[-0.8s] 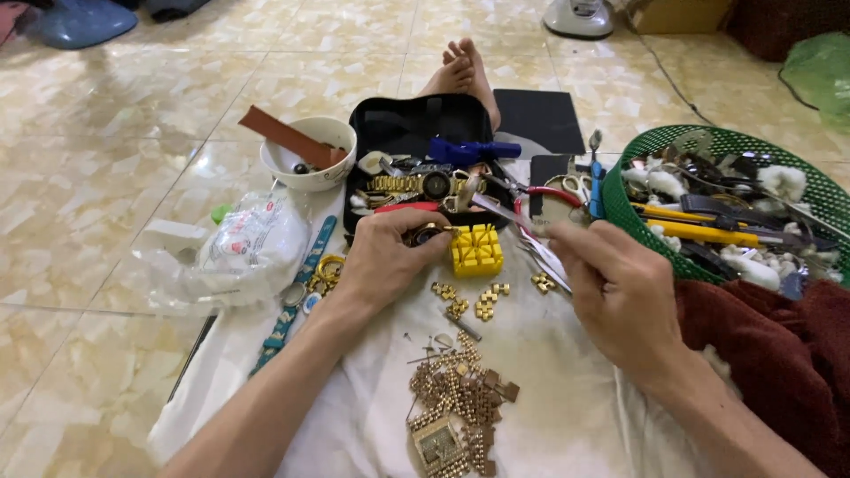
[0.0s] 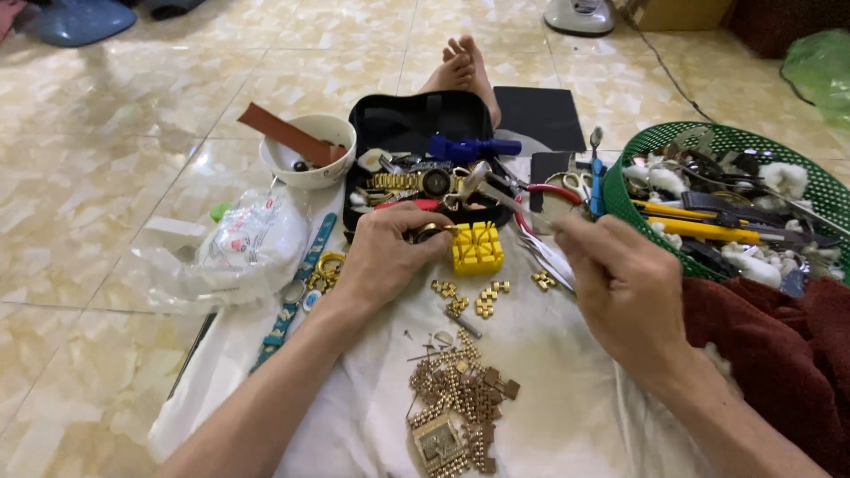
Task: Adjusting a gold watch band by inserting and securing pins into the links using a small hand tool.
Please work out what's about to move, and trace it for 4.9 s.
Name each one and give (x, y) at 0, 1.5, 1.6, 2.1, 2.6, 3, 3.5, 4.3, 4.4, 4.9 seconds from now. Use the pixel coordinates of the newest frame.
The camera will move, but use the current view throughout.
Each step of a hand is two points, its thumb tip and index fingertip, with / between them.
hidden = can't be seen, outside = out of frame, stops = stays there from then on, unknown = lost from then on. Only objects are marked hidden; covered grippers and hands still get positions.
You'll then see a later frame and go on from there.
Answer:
small metal hammer: (513, 204) (512, 211) (503, 230) (510, 204) (502, 228) (506, 216) (494, 242) (498, 239) (506, 213) (499, 237)
right hand: (561, 237)/(546, 226) (560, 240)/(547, 231) (546, 248)/(528, 241) (556, 241)/(544, 230) (556, 259)/(534, 253) (556, 248)/(537, 240) (536, 268)/(522, 262) (544, 267)/(526, 255) (554, 247)/(537, 238) (556, 268)/(531, 262)

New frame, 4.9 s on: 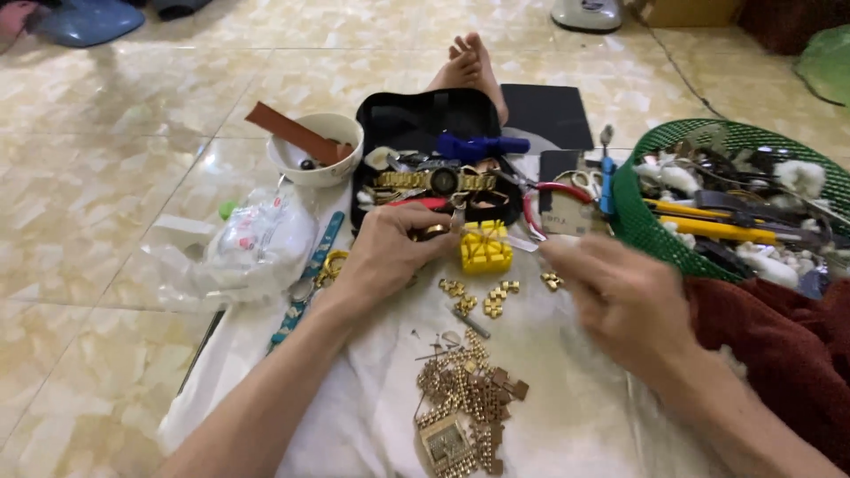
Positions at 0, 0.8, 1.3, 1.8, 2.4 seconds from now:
small metal hammer: (505, 238) (503, 237) (511, 211) (502, 235) (501, 221)
right hand: (562, 269)/(537, 263) (557, 268)/(537, 255) (572, 248)/(545, 233) (554, 266)/(532, 252) (560, 255)/(536, 239)

